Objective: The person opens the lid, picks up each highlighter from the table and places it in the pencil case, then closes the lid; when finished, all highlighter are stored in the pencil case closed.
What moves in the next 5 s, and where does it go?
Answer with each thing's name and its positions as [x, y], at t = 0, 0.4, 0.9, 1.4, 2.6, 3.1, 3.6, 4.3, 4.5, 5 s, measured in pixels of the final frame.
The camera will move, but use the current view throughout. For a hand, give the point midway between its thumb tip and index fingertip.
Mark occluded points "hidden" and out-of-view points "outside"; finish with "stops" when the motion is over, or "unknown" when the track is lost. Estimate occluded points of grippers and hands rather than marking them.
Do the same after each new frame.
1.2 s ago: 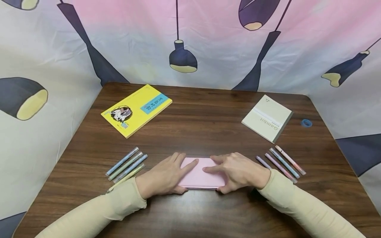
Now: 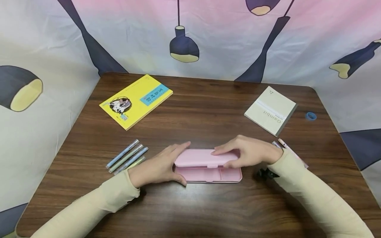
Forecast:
pink pencil case: [208, 167] [210, 156] [211, 150] stops
purple highlighter: [272, 162] [272, 162] [272, 162] [272, 162] [272, 162] [272, 162] [272, 162] [272, 163] [271, 160] [256, 148]
left hand: [184, 163] [178, 155] [182, 156] stops
right hand: [214, 160] [219, 130] [214, 120] [219, 122] [274, 163] [272, 167] [272, 168] [273, 168] [273, 165] [258, 153]

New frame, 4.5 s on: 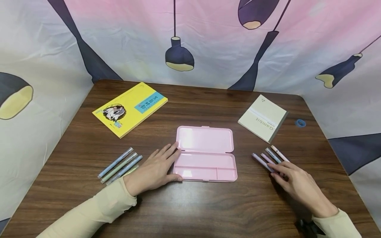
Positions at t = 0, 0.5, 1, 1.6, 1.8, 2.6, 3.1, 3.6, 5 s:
purple highlighter: [265, 165] [250, 153] [227, 152] [205, 158] [200, 160] [195, 156] stops
right hand: [266, 171] [252, 159] [229, 157] [205, 162] [200, 163] [192, 160] [195, 159] [195, 159] [273, 166]

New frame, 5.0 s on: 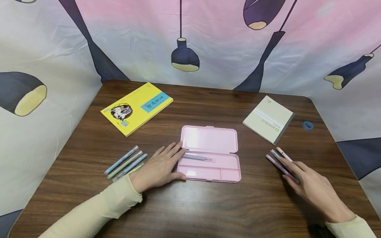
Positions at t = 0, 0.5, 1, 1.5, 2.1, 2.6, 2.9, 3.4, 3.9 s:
pink highlighter: [281, 169] [281, 169] [280, 169] [280, 169] [280, 169] [277, 162] [261, 155] [226, 151] [203, 156]
right hand: [278, 168] [281, 172] [279, 173] [279, 173] [279, 173] [276, 167] [260, 159] [227, 155] [206, 161]

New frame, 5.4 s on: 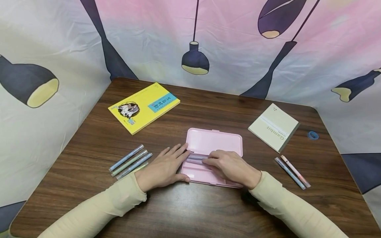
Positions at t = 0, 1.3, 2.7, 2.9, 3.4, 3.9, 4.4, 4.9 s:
right hand: [201, 165] [200, 165] [279, 167] [285, 170] [289, 174] [288, 174] stops

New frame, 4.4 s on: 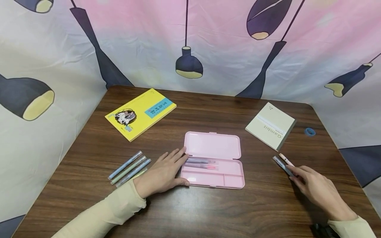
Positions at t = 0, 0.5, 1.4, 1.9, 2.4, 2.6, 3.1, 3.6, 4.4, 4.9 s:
blue highlighter: [287, 170] [286, 170] [288, 169] [277, 160] [255, 152] [248, 154] [227, 158] [207, 164] [201, 167] [201, 167]
right hand: [285, 173] [285, 174] [287, 173] [276, 164] [253, 154] [243, 154] [223, 160] [206, 167] stops

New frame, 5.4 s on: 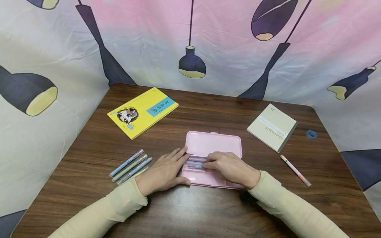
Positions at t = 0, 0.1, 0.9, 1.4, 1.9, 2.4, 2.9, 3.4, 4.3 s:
right hand: [203, 167] [203, 167] [216, 166] [260, 160] [289, 166] [291, 169] stops

